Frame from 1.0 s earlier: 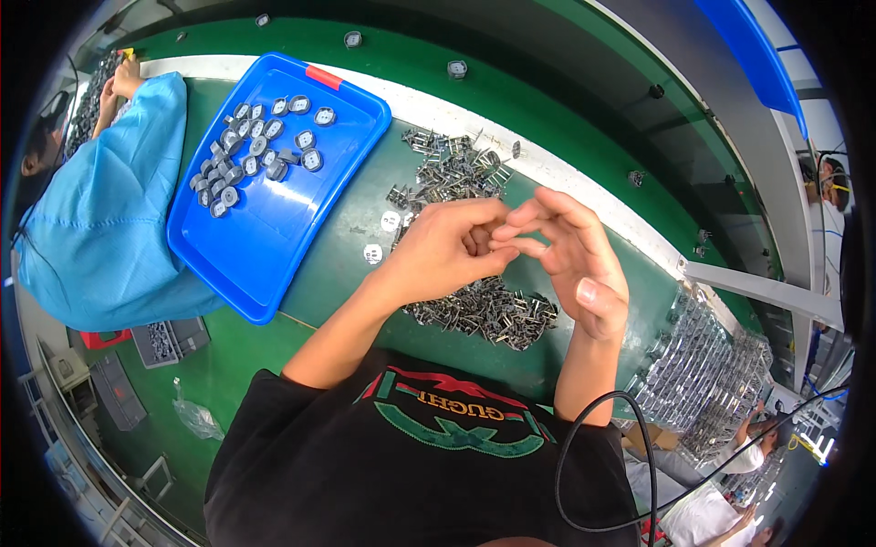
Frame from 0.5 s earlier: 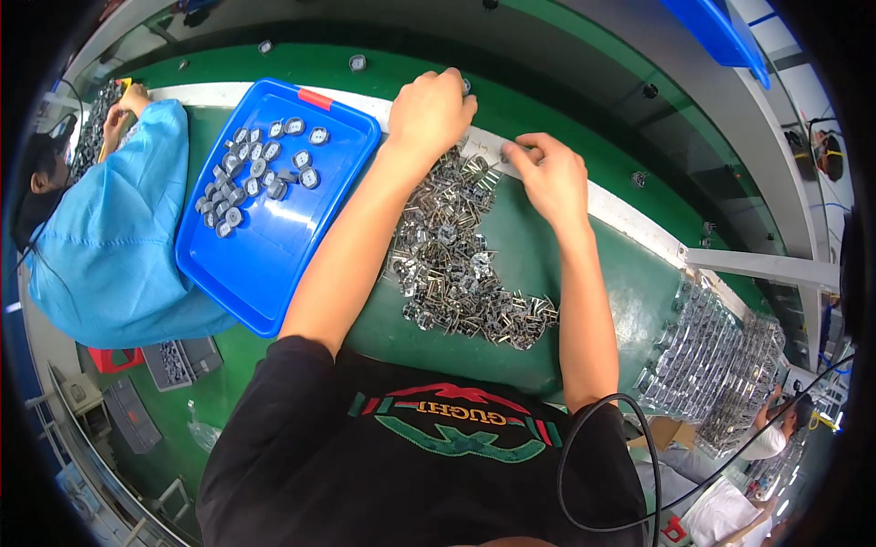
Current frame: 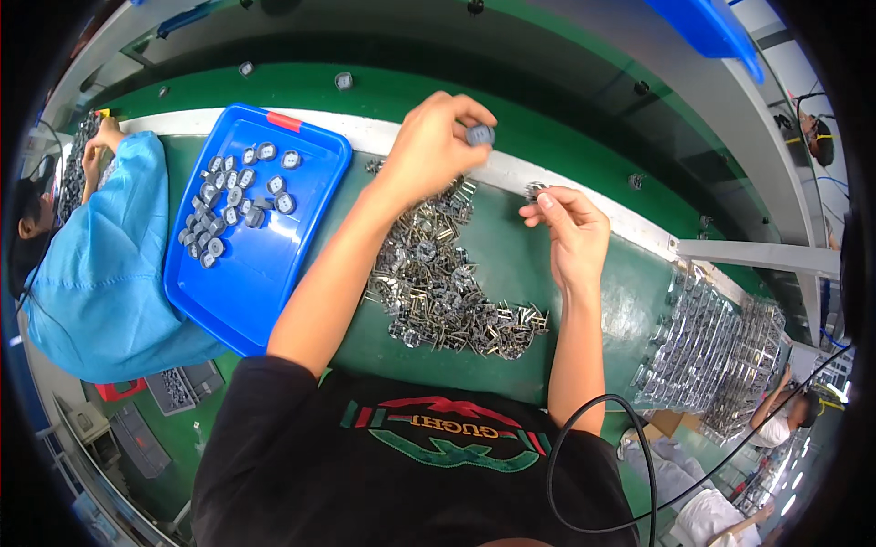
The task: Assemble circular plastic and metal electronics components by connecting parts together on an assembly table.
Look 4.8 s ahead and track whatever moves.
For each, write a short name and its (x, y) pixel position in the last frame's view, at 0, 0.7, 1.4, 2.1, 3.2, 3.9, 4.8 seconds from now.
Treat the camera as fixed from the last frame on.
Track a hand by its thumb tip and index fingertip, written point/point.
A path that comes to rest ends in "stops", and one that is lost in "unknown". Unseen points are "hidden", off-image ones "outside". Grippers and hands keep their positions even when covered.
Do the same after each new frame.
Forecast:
round gray plastic housing: (479, 135) (497, 221) (480, 223) hidden hidden hidden (704, 211)
round gray plastic housing: (344, 81) (344, 81) (344, 81) (344, 81) (567, 149) (582, 165) (575, 150)
round gray plastic housing: (246, 68) (246, 68) (246, 68) (246, 68) (246, 68) (246, 68) (380, 82)
pronged metal insert: (535, 193) (515, 227) (490, 221) hidden hidden hidden (704, 209)
pronged metal insert: hidden hidden hidden hidden (605, 158) (598, 167) (577, 148)
left hand: (485, 149)/(485, 124) (494, 250)/(503, 204) (490, 238)/(496, 202) (356, 144)/(354, 130) (536, 177)/(552, 134) (540, 188)/(560, 146) (396, 87)/(412, 66)
right hand: (543, 198)/(539, 183) (515, 232)/(524, 220) (498, 217)/(502, 203) (516, 136)/(515, 128) (579, 162)/(585, 145) (567, 171)/(575, 159) (576, 146)/(580, 141)

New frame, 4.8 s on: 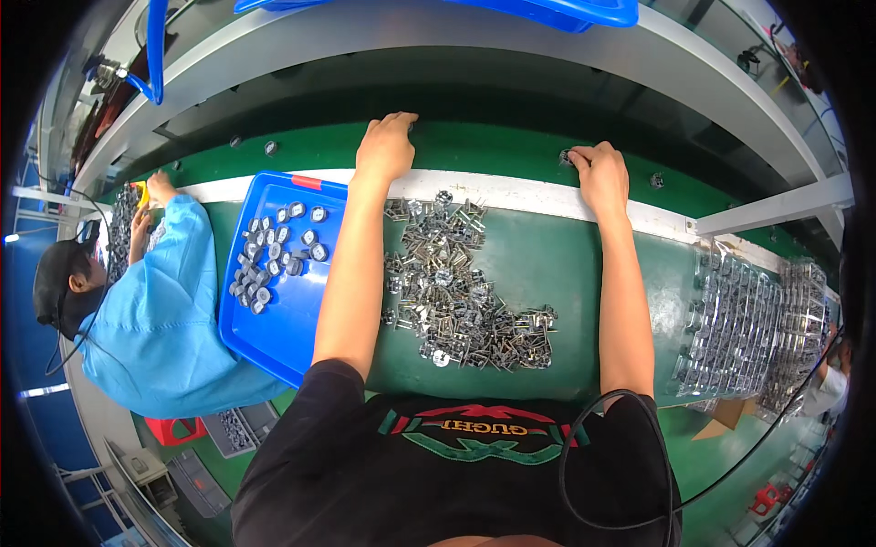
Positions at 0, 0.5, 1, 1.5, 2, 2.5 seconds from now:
round gray plastic housing: (382, 141) (421, 140) (420, 114) (416, 129) (450, 120) (515, 151)
pronged metal insert: hidden (478, 214) (497, 208) (525, 168) (541, 173) (564, 182)
left hand: (401, 135)/(411, 113) (428, 148)/(421, 127) (457, 132)/(455, 96) (492, 159)/(496, 111) (502, 152)/(514, 107) (527, 195)/(538, 140)
right hand: (575, 154)/(579, 148) (490, 223)/(490, 209) (503, 217)/(495, 200) (527, 175)/(529, 166) (546, 178)/(540, 143) (557, 182)/(574, 153)

